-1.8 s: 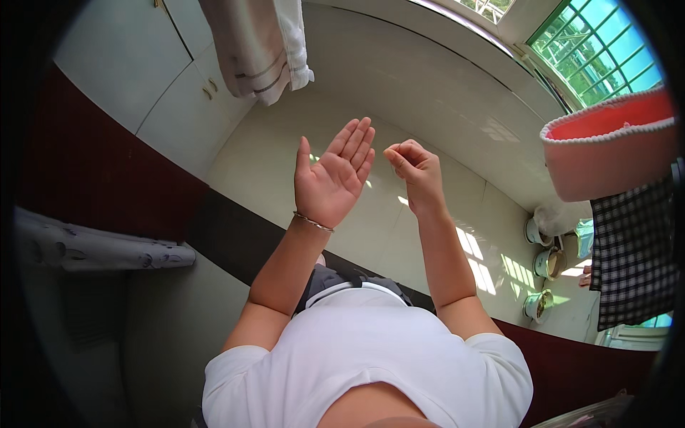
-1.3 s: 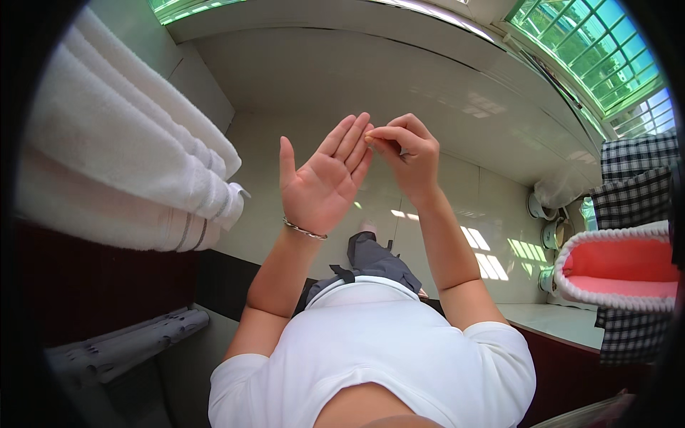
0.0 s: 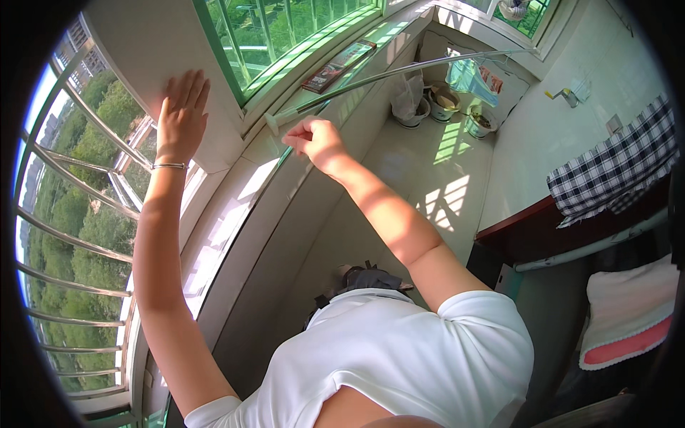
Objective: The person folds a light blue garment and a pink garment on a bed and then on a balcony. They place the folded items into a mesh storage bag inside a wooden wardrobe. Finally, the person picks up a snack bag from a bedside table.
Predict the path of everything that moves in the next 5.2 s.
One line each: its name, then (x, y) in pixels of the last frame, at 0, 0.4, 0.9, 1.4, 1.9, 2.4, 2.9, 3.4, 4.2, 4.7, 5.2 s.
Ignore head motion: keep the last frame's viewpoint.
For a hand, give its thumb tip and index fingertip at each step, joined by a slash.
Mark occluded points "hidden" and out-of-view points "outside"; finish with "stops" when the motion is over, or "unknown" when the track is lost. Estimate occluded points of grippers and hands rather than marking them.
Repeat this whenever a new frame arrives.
white-framed sliding window screen: (86, 230) (92, 228) (57, 279) (53, 260) (69, 243) (523, 19) stops
light blue underwear: (471, 81) (471, 81) (471, 81) (471, 81) (471, 81) (471, 81) (471, 81) (471, 81) (471, 81) (474, 82) (478, 94)
left hand: (201, 114)/(206, 77) (187, 116)/(195, 74) (138, 193)/(134, 158) (141, 210)/(94, 211) (170, 180)/(127, 153) (128, 153)/(141, 101) (341, 88)/(374, 69) (487, 140)/(494, 149) (501, 110)/(511, 121) (463, 95)/(462, 99) (472, 96)/(476, 102)
right hand: (288, 140)/(293, 141) (246, 122)/(250, 122) (158, 152)/(155, 150) (142, 132)/(141, 129) (227, 100)/(236, 100) (296, 87)/(277, 84) (429, 119)/(426, 124) (502, 154)/(498, 146) (504, 153)/(507, 148) (491, 106)/(492, 99) (487, 104)/(483, 102)

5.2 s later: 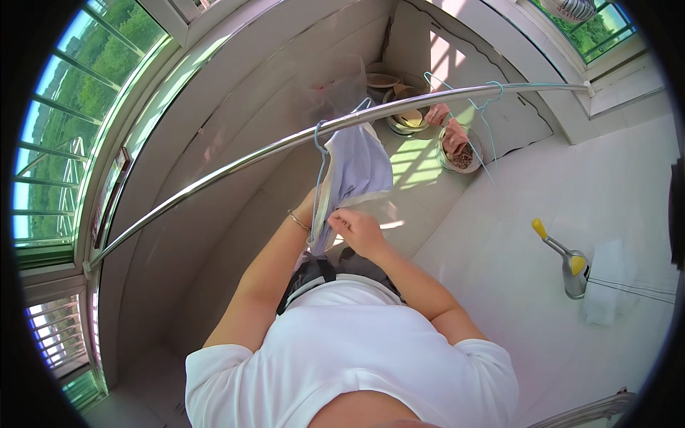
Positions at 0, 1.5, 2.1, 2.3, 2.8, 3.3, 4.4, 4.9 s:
light blue underwear: (351, 177) (323, 179) (335, 178) (356, 177) (373, 184) (322, 218) (378, 211) (380, 232)
blue wire hanger: (326, 155) (304, 147) (313, 170) (321, 178) (315, 204) (230, 142) (215, 241) (214, 252)
left hand: (336, 179)/(349, 186) (293, 161)/(296, 161) (294, 187)/(296, 180) (297, 196)/(301, 187) (295, 208)/(299, 201) (196, 187)/(219, 169) (208, 270)/(207, 264) (203, 253)/(202, 251)
right hand: (336, 220)/(340, 206) (347, 116)/(349, 116) (357, 132)/(363, 139) (414, 124)/(410, 130) (465, 137)/(461, 135) (342, 211)/(349, 207) (387, 214)/(396, 213) (380, 217)/(389, 211)

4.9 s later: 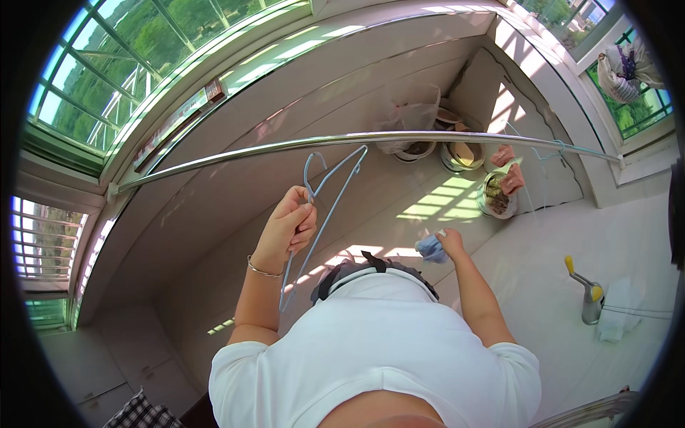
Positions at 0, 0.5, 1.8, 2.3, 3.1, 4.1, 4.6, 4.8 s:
light blue underwear: (431, 248) (424, 240) (463, 193) (425, 234) (456, 198) (444, 223) (432, 234) (448, 236)
blue wire hanger: (321, 209) (303, 180) (300, 169) stops
pink sock: (501, 156) (501, 156) (501, 156) (501, 156) (461, 173) (454, 207) (440, 216) (446, 219)
pink sock: (512, 179) (512, 179) (512, 179) (515, 179) (487, 202) (489, 186) (459, 199) (452, 204)
left hand: (310, 205)/(310, 203) (298, 171)/(295, 163) (441, 225)/(448, 200) (418, 213)/(422, 204) (470, 176)/(464, 174) (457, 194)/(453, 200) (442, 197)/(441, 206) (453, 198)/(452, 205)
right hand: (435, 235)/(442, 232) (435, 228)/(441, 229) (443, 218)/(438, 218) (510, 181)/(518, 164) (493, 191)/(497, 198) (488, 210)/(483, 201) (475, 201)/(469, 197) (459, 202)/(453, 199)

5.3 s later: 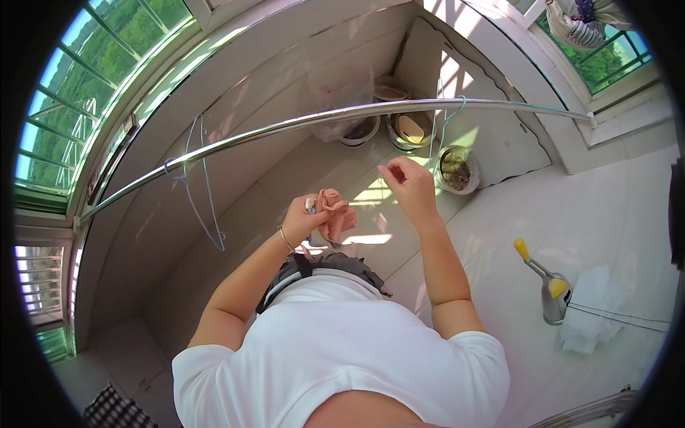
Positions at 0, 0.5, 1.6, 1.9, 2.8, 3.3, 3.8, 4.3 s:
light blue underwear: (319, 230) (290, 265) (185, 315) (174, 311) (161, 394) (159, 406) (149, 392) (182, 417)
teal wire hanger: (439, 139) (397, 135) (164, 213) (171, 213) hidden hidden hidden hidden
pink sock: (334, 216) (301, 254) (151, 309) (132, 316) (132, 400) (143, 418) (143, 414) hidden
pink sock: (338, 214) (305, 254) (151, 307) (132, 309) (121, 380) (111, 383) (138, 411) (92, 403)
left hand: (331, 213)/(332, 209) (300, 252)/(302, 244) (163, 299)/(161, 293) (145, 303)/(141, 299) (145, 404)/(148, 406) outside (159, 417)/(162, 421) outside
right hand: (384, 183)/(392, 168) (408, 129)/(413, 119) (166, 226)/(181, 220) (153, 296)/(142, 287) (115, 356)/(114, 350) (110, 382)/(111, 383) (144, 404)/(148, 403) (119, 391)/(118, 391)

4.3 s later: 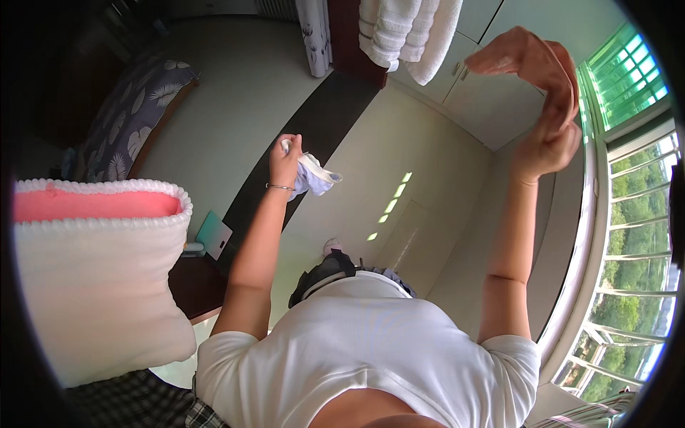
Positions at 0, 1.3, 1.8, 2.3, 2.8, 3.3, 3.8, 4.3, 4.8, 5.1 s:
light blue underwear: (314, 175) (424, 238) (420, 253) (445, 240) (421, 241) (427, 222) (422, 208) (416, 184) (414, 213) (424, 215)
pink sock: (530, 66) (469, 223) (474, 239) (486, 218) (469, 222) (471, 194) (461, 185) (450, 191) (460, 208) (457, 193)
pink sock: (541, 70) (476, 223) (483, 236) (489, 218) (470, 224) (473, 196) (463, 187) (451, 196) (461, 213) (458, 197)
left hand: (300, 139)/(300, 145) (479, 201)/(477, 200) (474, 233)/(464, 221) (477, 225)/(477, 210) (471, 205)/(477, 199) (467, 198)/(475, 185) (472, 167)/(471, 166) (465, 124)/(471, 138) (461, 183)/(459, 185) (462, 165)/(464, 163)
right hand: (464, 141)/(468, 136) (502, 198)/(503, 192) (520, 209)/(510, 216) (509, 189)/(503, 191) (483, 183)/(490, 182) (472, 202)/(484, 192) (454, 199)/(464, 187) (448, 208)/(441, 197) (477, 198)/(469, 190) (468, 201)/(461, 194)

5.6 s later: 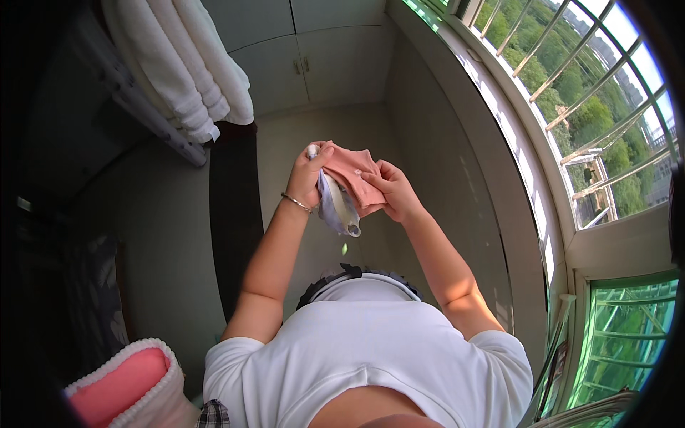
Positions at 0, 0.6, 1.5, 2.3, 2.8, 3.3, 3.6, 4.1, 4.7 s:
light blue underwear: (336, 207) (308, 233) (298, 233) (309, 219) (315, 246) (348, 247) (355, 239) (350, 235) (312, 243)
pink sock: (351, 177) (357, 188) (359, 188) (374, 150) (336, 192) (359, 179) (367, 168) (362, 169) (309, 173)
pink sock: (355, 179) (361, 184) (363, 185) (377, 147) (338, 192) (361, 179) (369, 168) (364, 169) (311, 173)
left hand: (331, 147)/(331, 144) (328, 199)/(343, 185) (320, 201)/(344, 184) (313, 167)/(328, 182) (324, 187)/(348, 178) (335, 196)/(346, 188) (342, 177)/(354, 174) (356, 174)/(362, 158) (289, 179)/(303, 165)
right hand: (365, 174)/(367, 172) (379, 154)/(379, 142) (402, 153)/(401, 149) (375, 144)/(364, 142) (337, 251)/(320, 231) (358, 197)/(354, 193) (365, 188)/(374, 180) (372, 188)/(367, 179) (318, 203)/(305, 188)

